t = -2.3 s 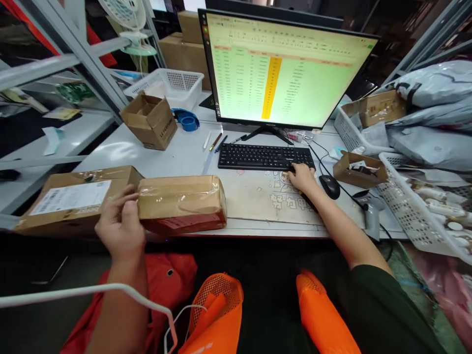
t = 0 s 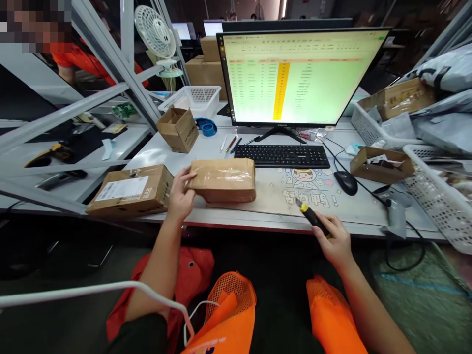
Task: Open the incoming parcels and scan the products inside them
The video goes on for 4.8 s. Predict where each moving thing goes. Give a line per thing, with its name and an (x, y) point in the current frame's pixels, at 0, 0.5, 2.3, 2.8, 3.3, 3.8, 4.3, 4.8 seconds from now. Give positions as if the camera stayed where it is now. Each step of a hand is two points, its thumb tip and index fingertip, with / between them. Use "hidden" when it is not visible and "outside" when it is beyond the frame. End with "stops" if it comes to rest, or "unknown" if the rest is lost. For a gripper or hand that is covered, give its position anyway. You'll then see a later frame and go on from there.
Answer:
taped brown cardboard parcel: (223, 181) (230, 179) hidden hidden (237, 185) (229, 181) (259, 195) (257, 193)
black and yellow utility knife: (312, 216) (256, 209) hidden hidden (317, 198) (313, 199) (314, 196) (261, 202)
left hand: (196, 185)/(194, 175) (217, 190)/(219, 176) unknown
right hand: (312, 225)/(311, 211) (264, 216)/(258, 202) unknown

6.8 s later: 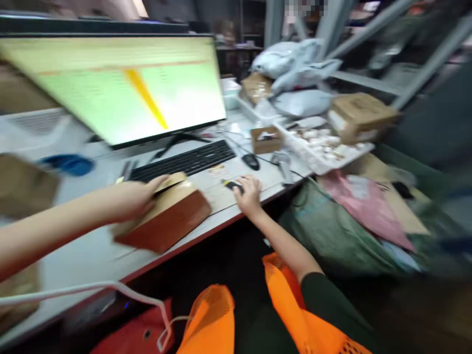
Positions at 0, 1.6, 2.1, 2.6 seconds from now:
taped brown cardboard parcel: (164, 216) hidden hidden (154, 220)
black and yellow utility knife: (233, 186) (238, 199) stops

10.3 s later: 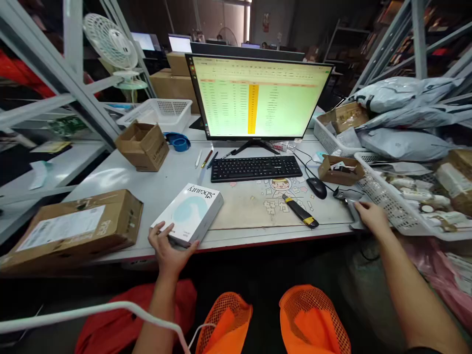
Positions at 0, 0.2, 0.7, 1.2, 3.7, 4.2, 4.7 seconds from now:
cardboard parcel with white label and green print: (74, 229) (74, 229) (74, 229) (74, 229) (172, 214) (151, 223) (149, 244)
white and light blue product box: (188, 213) (190, 212) (191, 211) (216, 226) hidden hidden hidden
grey barcode scanner: (353, 206) (345, 194) (350, 205) (350, 205) hidden (361, 211) (361, 211)
left hand: (198, 237)/(174, 226) (203, 237)/(180, 225) (204, 236)/(181, 224) (189, 237)/(196, 218) (144, 233)/(124, 225) (149, 250)/(129, 233) (144, 254)/(136, 240)
right hand: (354, 204)/(358, 205) (335, 194)/(338, 193) (274, 178)/(276, 172) (266, 235)/(267, 198) unknown

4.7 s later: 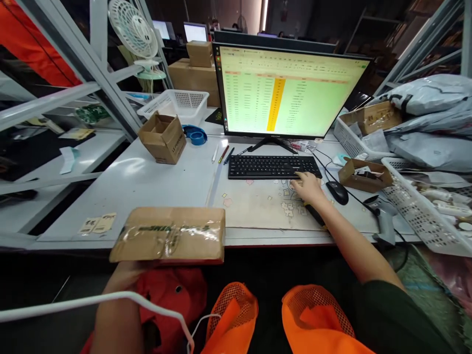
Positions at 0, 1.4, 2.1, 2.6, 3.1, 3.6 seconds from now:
cardboard parcel with white label and green print: (171, 236) (248, 208) (222, 214) (231, 208) (231, 212) (236, 220)
black and yellow utility knife: (315, 214) (287, 230) (306, 227) (270, 245) (286, 219) (324, 219)
left hand: (167, 245)/(158, 230) (264, 231)/(262, 212) (197, 210)/(191, 205) (249, 239)/(233, 221) (249, 237)/(236, 225) (222, 228)/(211, 200)
right hand: (297, 181)/(299, 176) (293, 232)/(286, 215) (306, 234)/(302, 219) (275, 254)/(268, 233) (290, 225)/(285, 209) (321, 228)/(318, 211)

